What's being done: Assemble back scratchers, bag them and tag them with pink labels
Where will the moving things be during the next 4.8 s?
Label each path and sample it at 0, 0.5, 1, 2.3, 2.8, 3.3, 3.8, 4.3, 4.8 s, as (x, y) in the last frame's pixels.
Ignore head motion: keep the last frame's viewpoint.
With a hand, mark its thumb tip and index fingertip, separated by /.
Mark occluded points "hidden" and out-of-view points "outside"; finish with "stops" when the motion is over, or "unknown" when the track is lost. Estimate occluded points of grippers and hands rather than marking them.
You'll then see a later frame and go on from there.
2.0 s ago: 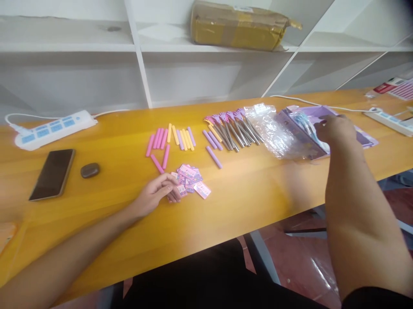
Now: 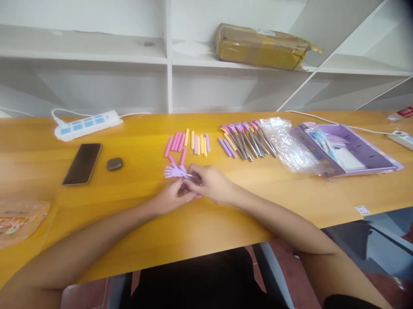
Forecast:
telescopic back scratcher with purple claw: (188, 176) (280, 96) (229, 136) (220, 150) (208, 159) (211, 163) (201, 172) (195, 178) (194, 179)
purple handle sleeve: (211, 175) (184, 183) (187, 181) (190, 182) (192, 178) (193, 180) stops
left hand: (198, 193)/(197, 186) (194, 187)/(191, 191) (194, 185)/(186, 193) (194, 186)/(183, 197) (192, 182)/(188, 192) unknown
right hand: (187, 181)/(198, 180) (237, 101)/(258, 135) (218, 127)/(220, 155) (206, 144)/(210, 167) (215, 124)/(225, 144) (231, 108)/(230, 137) (218, 122)/(218, 147) (210, 132)/(212, 157) (219, 132)/(212, 157)

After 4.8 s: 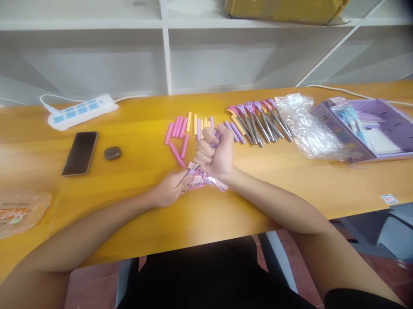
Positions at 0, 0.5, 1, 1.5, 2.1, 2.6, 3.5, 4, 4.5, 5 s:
telescopic back scratcher with purple claw: (194, 167) (194, 171) (198, 159) (198, 186) (217, 165) (241, 163) (228, 146) (168, 149) (165, 149) (185, 149)
left hand: (195, 174)/(187, 185) (195, 174)/(186, 186) (194, 171)/(184, 185) (195, 189)/(190, 187) (158, 160)/(159, 164) (152, 151)/(151, 157) (160, 155)/(157, 158) (155, 153)/(154, 157) (156, 153)/(153, 156) (161, 154)/(159, 159)
right hand: (223, 111)/(214, 143) (222, 118)/(213, 148) (238, 144)/(231, 123) (222, 183)/(212, 182) (278, 167)/(276, 169) (329, 171)/(331, 172) (309, 139)/(297, 136) (179, 148)/(180, 150) (178, 148)/(174, 147) (216, 145)/(210, 145)

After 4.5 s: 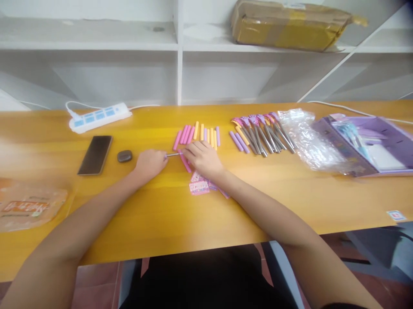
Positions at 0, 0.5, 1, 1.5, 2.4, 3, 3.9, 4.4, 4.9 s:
telescopic back scratcher with purple claw: (174, 154) (192, 155) (252, 161) (252, 155) (178, 157) (178, 159) (189, 158) (270, 163) (268, 159)
left hand: (164, 157)/(161, 160) (169, 158)/(166, 163) stops
right hand: (186, 154)/(182, 153) (223, 152)/(217, 153) (354, 158)/(344, 158) (345, 152)/(335, 146) (192, 155)/(190, 157) (191, 161)/(191, 163) (213, 157)/(207, 158) (376, 169)/(365, 171) (380, 165)/(373, 158)

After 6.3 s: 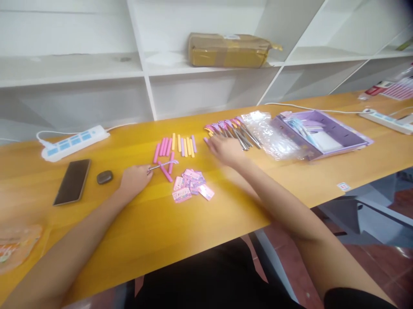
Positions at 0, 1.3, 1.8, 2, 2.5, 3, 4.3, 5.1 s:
telescopic back scratcher with purple claw: (157, 167) (157, 167) (156, 167) (150, 158) (167, 173) (178, 180) (194, 175) (186, 181)
purple handle sleeve: hidden hidden hidden (147, 166) (163, 202) (171, 204) hidden hidden
clear plastic bag: hidden (279, 148) (302, 134) (343, 89) (162, 168) (169, 172) (155, 184) (157, 183)
left hand: (148, 171)/(147, 175) (148, 171)/(146, 176) (149, 171)/(146, 175) (154, 169)/(149, 163) (171, 182)/(175, 178) (175, 187)/(183, 194) (155, 168)/(162, 171) unknown
right hand: (211, 143)/(212, 145) (271, 145)/(286, 139) (299, 136)/(297, 134) (314, 121)/(309, 113) (176, 193)/(171, 193) (178, 175)/(179, 180) (189, 173)/(201, 183) (184, 181)/(180, 162)

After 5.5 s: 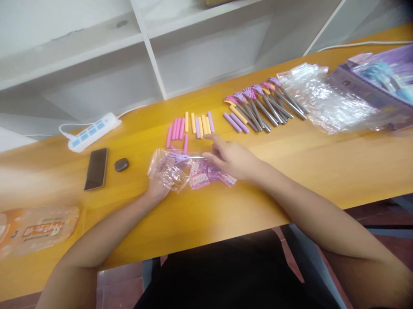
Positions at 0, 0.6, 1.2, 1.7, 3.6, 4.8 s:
telescopic back scratcher with purple claw: (197, 158) (185, 162) (172, 154) (164, 160) (167, 151) (165, 153)
purple handle sleeve: hidden (205, 164) (192, 153) (188, 163) (181, 164) (184, 169)
clear plastic bag: (170, 169) (158, 172) (140, 156) (151, 158) (160, 146) (157, 147)
left hand: (174, 159)/(175, 156) (180, 161)/(182, 159) (167, 153)/(172, 156) (177, 158)/(181, 159) unknown
right hand: (203, 155)/(202, 138) (201, 160)/(196, 141) (206, 157)/(202, 149) (196, 169)/(200, 166) (196, 177)/(194, 177) (192, 180)/(204, 181)

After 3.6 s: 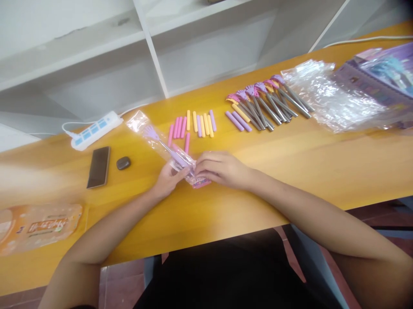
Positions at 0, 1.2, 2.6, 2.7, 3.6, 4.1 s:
telescopic back scratcher with purple claw: (168, 149) (167, 152) (202, 204) (203, 207) (209, 217) (208, 217)
purple handle sleeve: (183, 163) (185, 167) (212, 232) (214, 234) (218, 245) (218, 247)
clear plastic bag: (161, 144) (159, 145) (202, 207) (203, 208) (209, 218) (208, 218)
right hand: (198, 176)/(195, 176) (193, 178)/(205, 180) (194, 199)/(200, 195) (194, 202)/(204, 197) (208, 161)/(209, 152) (211, 154)/(207, 151)

